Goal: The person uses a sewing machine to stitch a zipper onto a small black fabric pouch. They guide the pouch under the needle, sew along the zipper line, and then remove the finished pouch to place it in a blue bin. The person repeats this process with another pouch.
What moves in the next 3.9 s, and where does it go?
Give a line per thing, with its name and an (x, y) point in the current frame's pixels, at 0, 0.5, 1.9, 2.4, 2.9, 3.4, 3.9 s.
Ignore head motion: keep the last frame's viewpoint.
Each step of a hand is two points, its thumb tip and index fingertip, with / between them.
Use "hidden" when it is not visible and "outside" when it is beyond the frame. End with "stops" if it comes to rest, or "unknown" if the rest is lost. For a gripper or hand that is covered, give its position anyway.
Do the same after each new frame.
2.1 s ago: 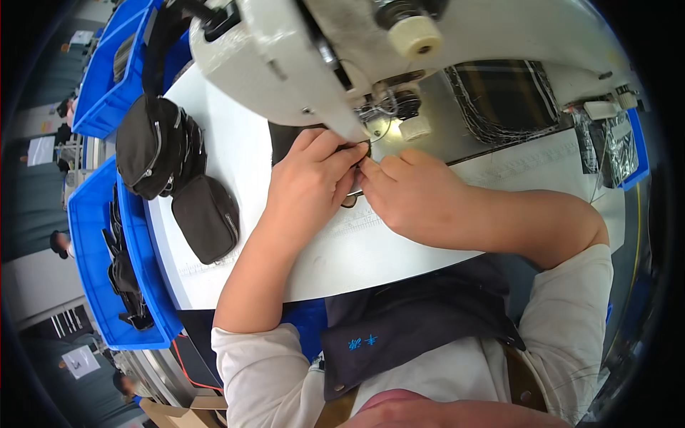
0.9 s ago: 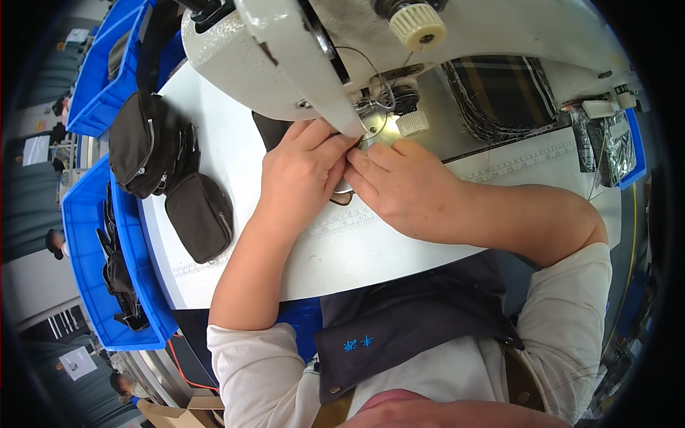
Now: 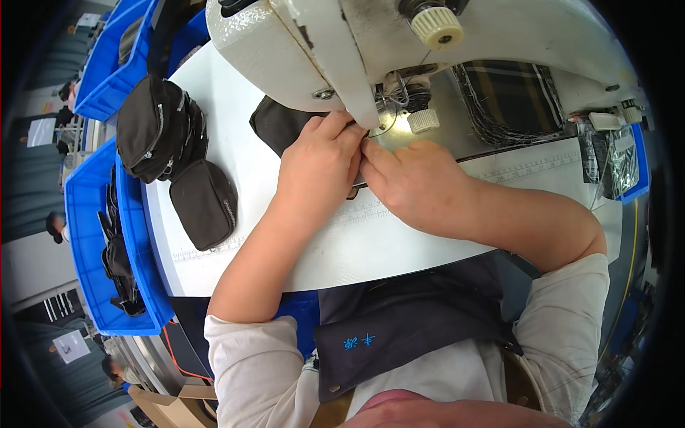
black zippered pouch: (285, 126) (284, 120) (335, 149) (269, 128) (273, 125) (282, 122) (288, 135)
left hand: (352, 143)/(364, 125) (348, 167)/(358, 128) (342, 157)/(358, 123) (340, 144)/(355, 128) (346, 147)/(363, 129) (346, 155)/(364, 129) (354, 155)/(365, 127)
right hand: (393, 182)/(376, 161) (389, 182)/(366, 156) (374, 190)/(364, 164) (372, 190)/(364, 169) (379, 194)/(360, 167) (383, 189)/(365, 168) (395, 188)/(381, 168)

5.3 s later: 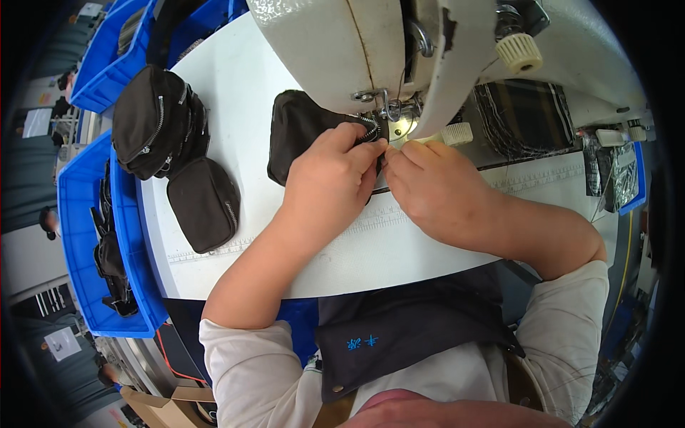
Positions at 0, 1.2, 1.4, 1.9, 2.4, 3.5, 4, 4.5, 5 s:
black zippered pouch: (305, 131) (312, 126) (313, 131) (299, 130) (298, 139) (296, 142) (297, 139) (312, 138) (314, 136)
left hand: (370, 160)/(379, 143) (340, 165)/(373, 137) (351, 181)/(372, 136) (357, 151)/(374, 130) (367, 170)/(380, 156) (366, 173)/(376, 158) (367, 172)/(375, 157) (376, 178)/(385, 159) (377, 171)/(386, 152)
right hand: (409, 193)/(403, 179) (399, 197)/(382, 171) (401, 202)/(380, 175) (392, 196)/(388, 181) (413, 208)/(400, 191) (412, 205)/(406, 189) (416, 208)/(413, 196) (417, 207)/(412, 196) (414, 197)/(402, 180)

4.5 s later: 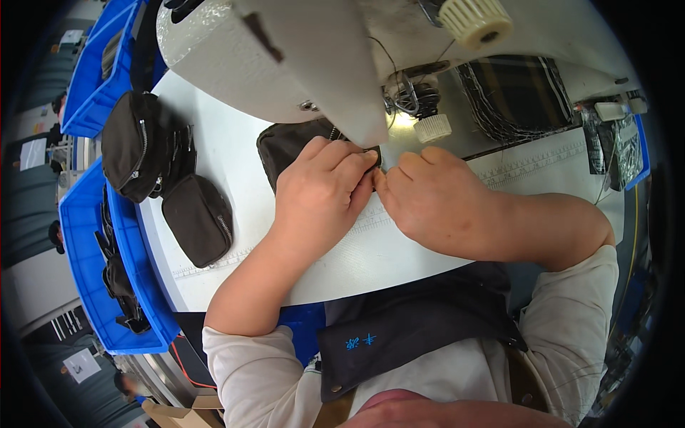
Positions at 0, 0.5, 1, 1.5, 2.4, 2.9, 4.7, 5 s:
black zippered pouch: (293, 143) (296, 141) (290, 139) (280, 147) (281, 143) (282, 139) (273, 147) (275, 146)
left hand: (364, 177)/(371, 157) (364, 170)/(371, 150) (359, 161)/(364, 142) (357, 165)/(363, 150) (356, 166)/(365, 148) (359, 157)/(363, 140) (359, 144)/(358, 130) (361, 142)/(361, 127)
right hand: (410, 202)/(404, 191) (406, 192)/(392, 176) (403, 187)/(390, 172) (400, 189)/(383, 167) (402, 190)/(390, 175) (402, 177)/(401, 171) (401, 157)/(395, 153) (401, 155)/(393, 150)

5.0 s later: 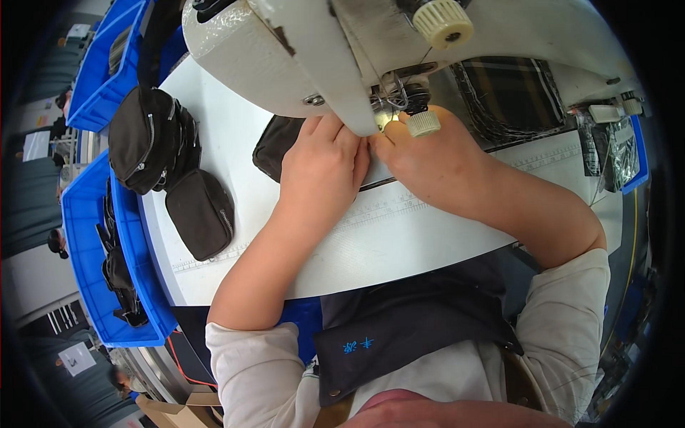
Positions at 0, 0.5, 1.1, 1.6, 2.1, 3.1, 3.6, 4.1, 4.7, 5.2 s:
black zippered pouch: (278, 143) (279, 140) (275, 141) (284, 141) (293, 139) (325, 157) (344, 175) (335, 145) (331, 136) (330, 134)
left hand: (360, 142)/(361, 128) (343, 138)/(342, 126) (346, 139)/(351, 125) (355, 151)/(356, 142) (356, 149)/(359, 134) (353, 211)/(361, 163) (363, 189)/(362, 154) (374, 203)/(371, 152) (368, 176)/(358, 134) (366, 159)/(354, 126)
right hand: (399, 155)/(391, 150) (406, 160)/(376, 133) (401, 162)/(384, 149) (395, 157)/(390, 151) (401, 152)/(398, 149) (406, 162)/(400, 155) (397, 185)/(389, 171) (406, 183)/(405, 176) (398, 163)/(392, 149) (400, 152)/(377, 129)

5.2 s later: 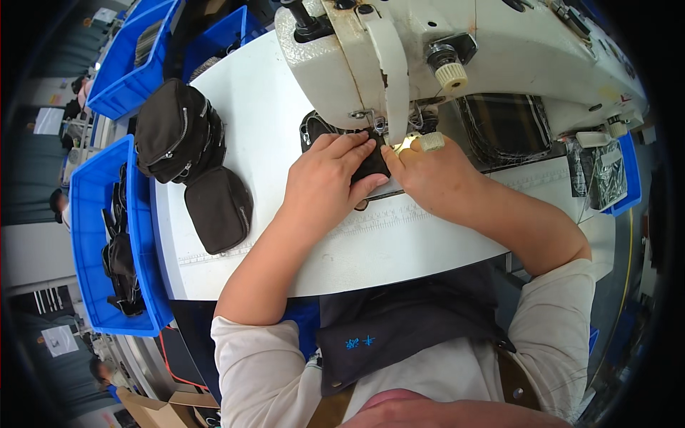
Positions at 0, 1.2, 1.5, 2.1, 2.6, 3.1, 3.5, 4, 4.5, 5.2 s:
black zippered pouch: (348, 150) (245, 210) (78, 241) hidden hidden hidden hidden hidden hidden hidden
black zippered pouch: (218, 210) (218, 210) (218, 210) (231, 211) (223, 218) (222, 242) (342, 321) (391, 331) (438, 376) (446, 382)
plaid fabric panel: (506, 126) (506, 126) (506, 126) (485, 110) (489, 121) (340, 192) stops
left hand: (379, 174)/(370, 144) (221, 223)/(219, 205) (139, 228)/(145, 215) (216, 192)/(210, 199) (202, 196)/(208, 199) (198, 212)/(209, 207) (320, 254)/(319, 237) (337, 278)/(350, 264) (374, 297)/(373, 288) (354, 309)/(358, 294)
right hand: (408, 171)/(389, 149) (405, 172)/(387, 158) (408, 179)/(392, 165) (479, 107)/(488, 100) (497, 123)/(500, 120) (352, 214)/(335, 192) (323, 244)/(327, 235) (432, 262)/(410, 267) (379, 303)/(383, 303) (424, 289)/(416, 295)

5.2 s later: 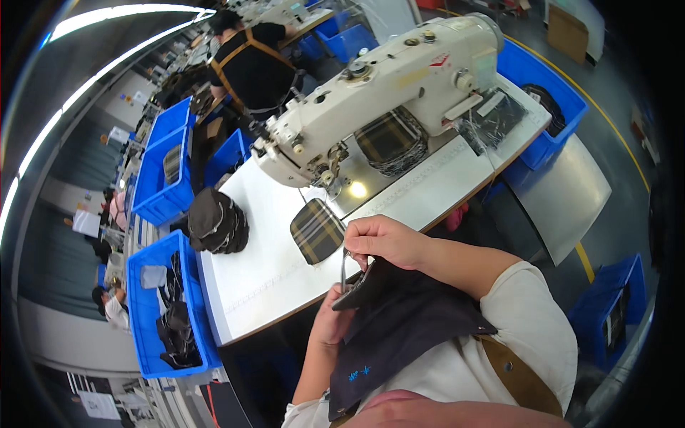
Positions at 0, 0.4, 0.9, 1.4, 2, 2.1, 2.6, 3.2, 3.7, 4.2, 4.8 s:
black zippered pouch: (366, 285) (333, 281) (337, 282) (300, 270) (320, 242) stops
plaid fabric panel: (318, 231) (318, 231) (318, 231) (318, 228) (356, 246) (354, 242) hidden hidden hidden hidden hidden
left hand: (339, 297)/(342, 290) (292, 282)/(310, 263) (320, 271)/(324, 270) (291, 243)/(293, 243) (324, 212)/(325, 213) (325, 213)/(326, 213) (323, 216)/(321, 212) (321, 216)/(318, 212) stops
right hand: (348, 246)/(350, 254) (374, 284)/(364, 285) (353, 282)/(364, 276) (339, 236)/(337, 228) (355, 232)/(354, 227) (354, 228)/(350, 223) (363, 242)/(357, 235) (362, 242)/(350, 232) (363, 243)/(346, 233) (364, 249)/(358, 241) (364, 249)/(363, 242)

